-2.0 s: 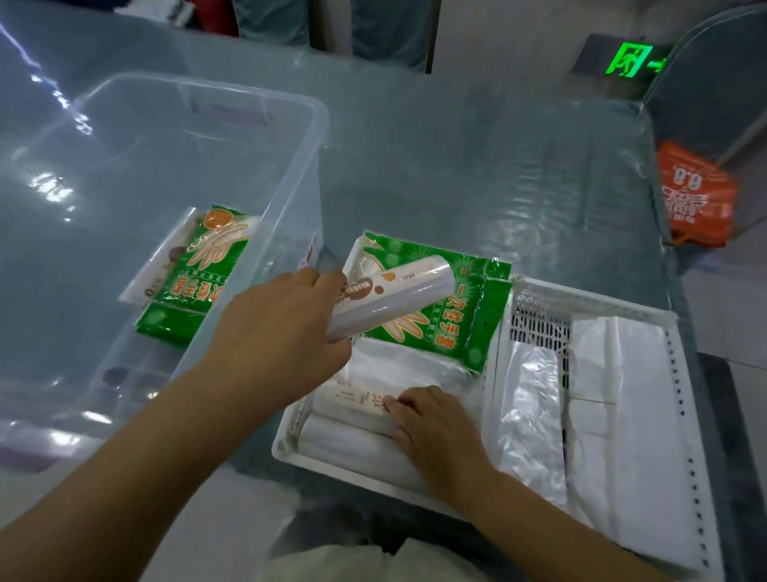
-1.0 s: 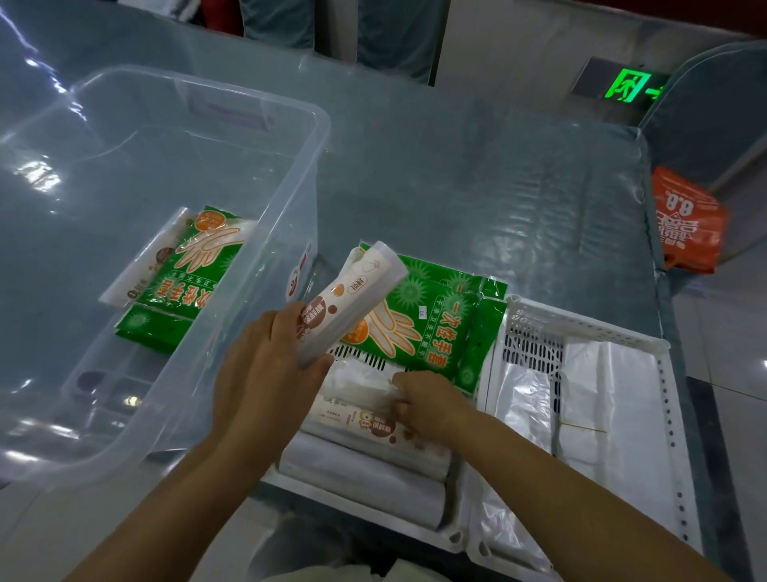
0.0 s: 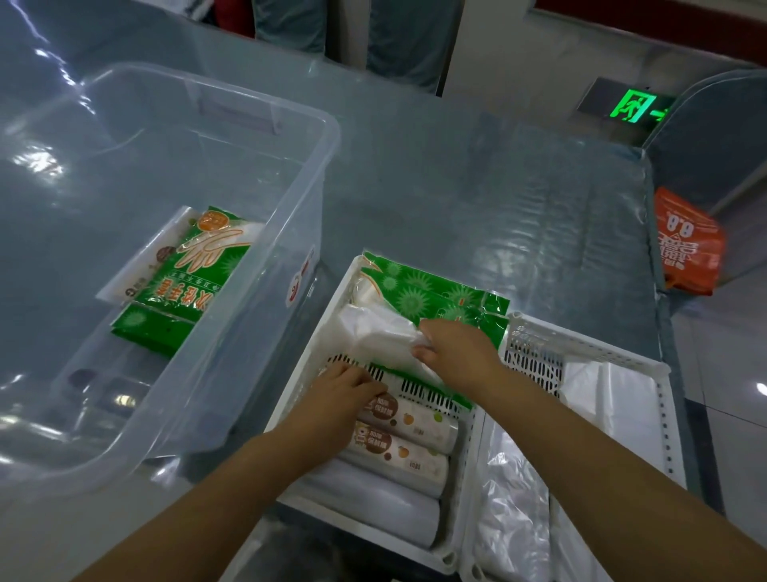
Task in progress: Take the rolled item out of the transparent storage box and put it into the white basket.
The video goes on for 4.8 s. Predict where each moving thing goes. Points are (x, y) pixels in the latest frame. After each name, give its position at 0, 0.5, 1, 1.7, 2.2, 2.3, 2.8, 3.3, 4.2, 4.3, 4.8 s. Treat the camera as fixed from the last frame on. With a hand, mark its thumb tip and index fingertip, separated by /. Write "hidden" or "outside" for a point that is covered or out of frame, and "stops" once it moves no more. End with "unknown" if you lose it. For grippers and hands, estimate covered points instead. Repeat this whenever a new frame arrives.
bundle of thin clear plastic bags: (386, 338) (388, 356) (399, 366) (399, 366) (399, 366) (399, 366) (399, 366) (399, 366) (416, 352) (404, 299) (364, 230)
green disposable glove pack: (187, 280) (187, 280) (187, 280) (177, 281) (158, 231) (99, 191) (327, 57) (513, 256) (468, 261) (463, 262) (410, 338)
left hand: (357, 401)/(389, 377) (308, 404)/(349, 346) outside/(16, 200) outside/(20, 199) outside/(16, 130) outside/(14, 66) (271, 92)/outside (407, 320)/(418, 293) (389, 329)/(376, 346) (370, 286)/(368, 311) (319, 266)/(325, 266)
right hand: (411, 345)/(422, 348) (398, 372)/(415, 325) (156, 155)/(160, 157) (183, 279)/(209, 263) (167, 204)/(179, 191) (143, 169)/(151, 147) (358, 55)/(390, 23) (533, 253)/(558, 238) (482, 253)/(497, 239) (478, 254)/(491, 238) (420, 321)/(414, 300)

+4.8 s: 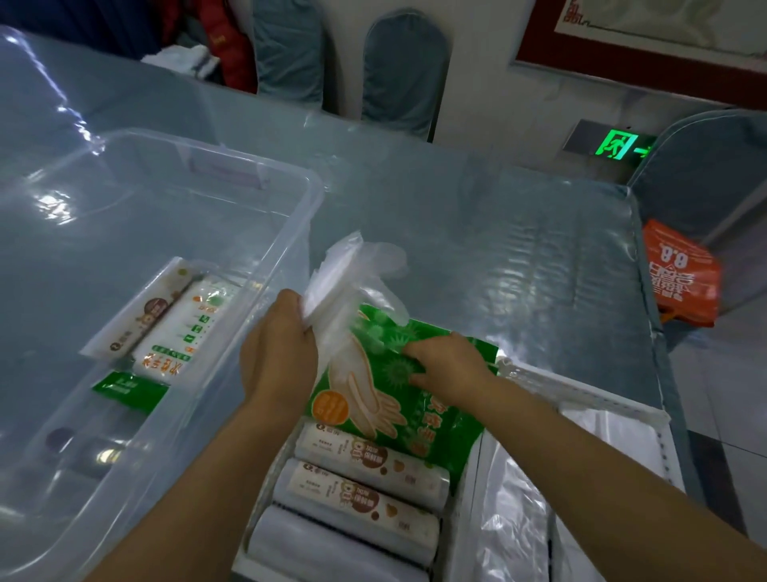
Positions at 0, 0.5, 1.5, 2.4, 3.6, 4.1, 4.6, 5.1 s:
bundle of thin clear plastic bags: (344, 286) (357, 286) (394, 422) (393, 421) (389, 419) (383, 424) (357, 451) (357, 451)
green disposable glove pack: (395, 390) (391, 399) (410, 377) (416, 376) (400, 382) stops
green disposable glove pack: (419, 335) (419, 335) (419, 335) (422, 347) (402, 349) stops
left hand: (298, 323)/(302, 325) (312, 320)/(316, 326) (374, 412)/(387, 369) (361, 334)/(397, 307) (339, 446)/(340, 391) (320, 489)/(327, 423) outside outside
right hand: (405, 373)/(399, 351) (405, 372)/(400, 340) (413, 415)/(411, 388) (459, 344)/(451, 338) (450, 433)/(447, 408) (446, 468)/(439, 441) (222, 413)/(211, 393) (108, 428)/(127, 411)

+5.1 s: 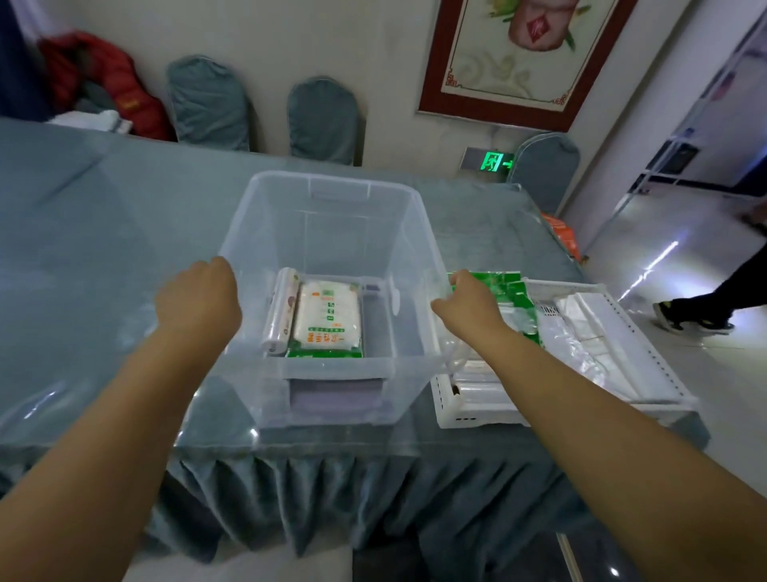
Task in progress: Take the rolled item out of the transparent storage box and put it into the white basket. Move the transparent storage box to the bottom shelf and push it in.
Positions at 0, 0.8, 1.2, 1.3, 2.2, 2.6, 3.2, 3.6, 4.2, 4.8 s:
transparent storage box: (332, 298) (557, 230) outside outside outside outside outside outside (748, 224) (725, 196)
left hand: (215, 299)/(213, 283) (503, 201)/(509, 155) outside outside outside outside outside outside (758, 193)/(751, 187) (728, 165)/(724, 162)
right hand: (435, 303)/(442, 292) outside outside outside outside outside outside outside outside outside

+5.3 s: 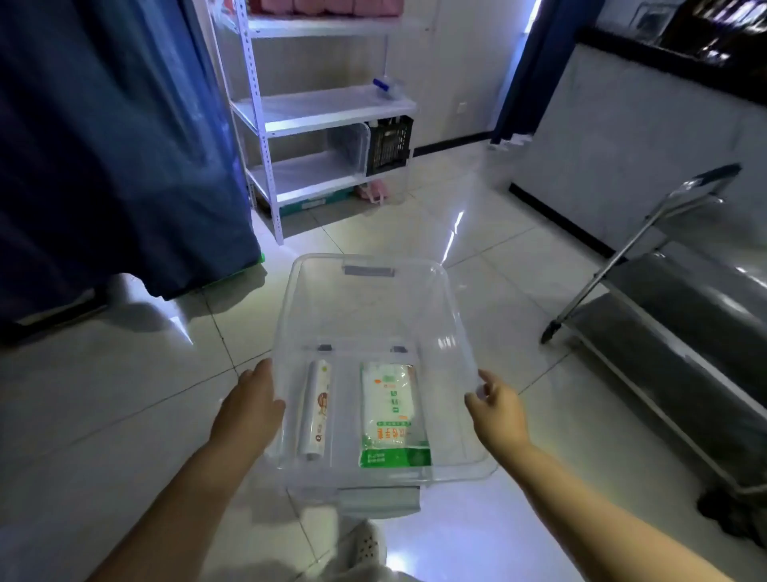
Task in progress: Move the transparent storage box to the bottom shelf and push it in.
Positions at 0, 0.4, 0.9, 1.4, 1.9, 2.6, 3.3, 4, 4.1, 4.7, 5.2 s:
transparent storage box: (374, 378) (362, 257) (362, 183) (368, 155) (346, 151) (325, 165) (317, 167) stops
left hand: (281, 399)/(273, 369) (298, 258)/(291, 242) (317, 170)/(310, 160) (339, 148)/(328, 141) (321, 140)/(312, 137) (306, 160)/(300, 156) (296, 160)/(287, 153) (317, 154)/(308, 147) (322, 153)/(314, 146) (328, 156)/(319, 169) (315, 168)/(303, 163)
right hand: (468, 395)/(473, 370) (431, 247)/(435, 234) (412, 167)/(416, 163) (411, 131)/(409, 129) (381, 126)/(380, 127) (356, 146)/(356, 142) (343, 149)/(343, 144) (361, 130)/(366, 128) (363, 127)/(368, 127) (352, 135)/(354, 133) (336, 146)/(340, 143)

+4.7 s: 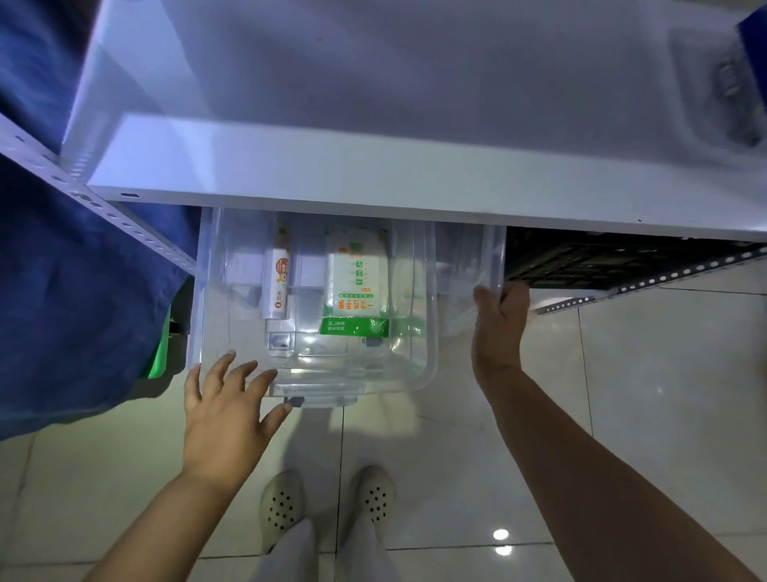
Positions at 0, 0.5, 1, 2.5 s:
transparent storage box: (315, 300) (315, 300) (315, 300) (318, 267)
transparent box lid: (477, 276) (426, 308) (333, 297) (315, 254)
left hand: (297, 398)/(268, 387) (240, 397)/(216, 351) (153, 386)/(146, 354) (196, 284)/(192, 291)
right hand: (476, 292)/(489, 296) (358, 359)/(385, 353) (200, 402)/(229, 379) (413, 275)/(413, 288)

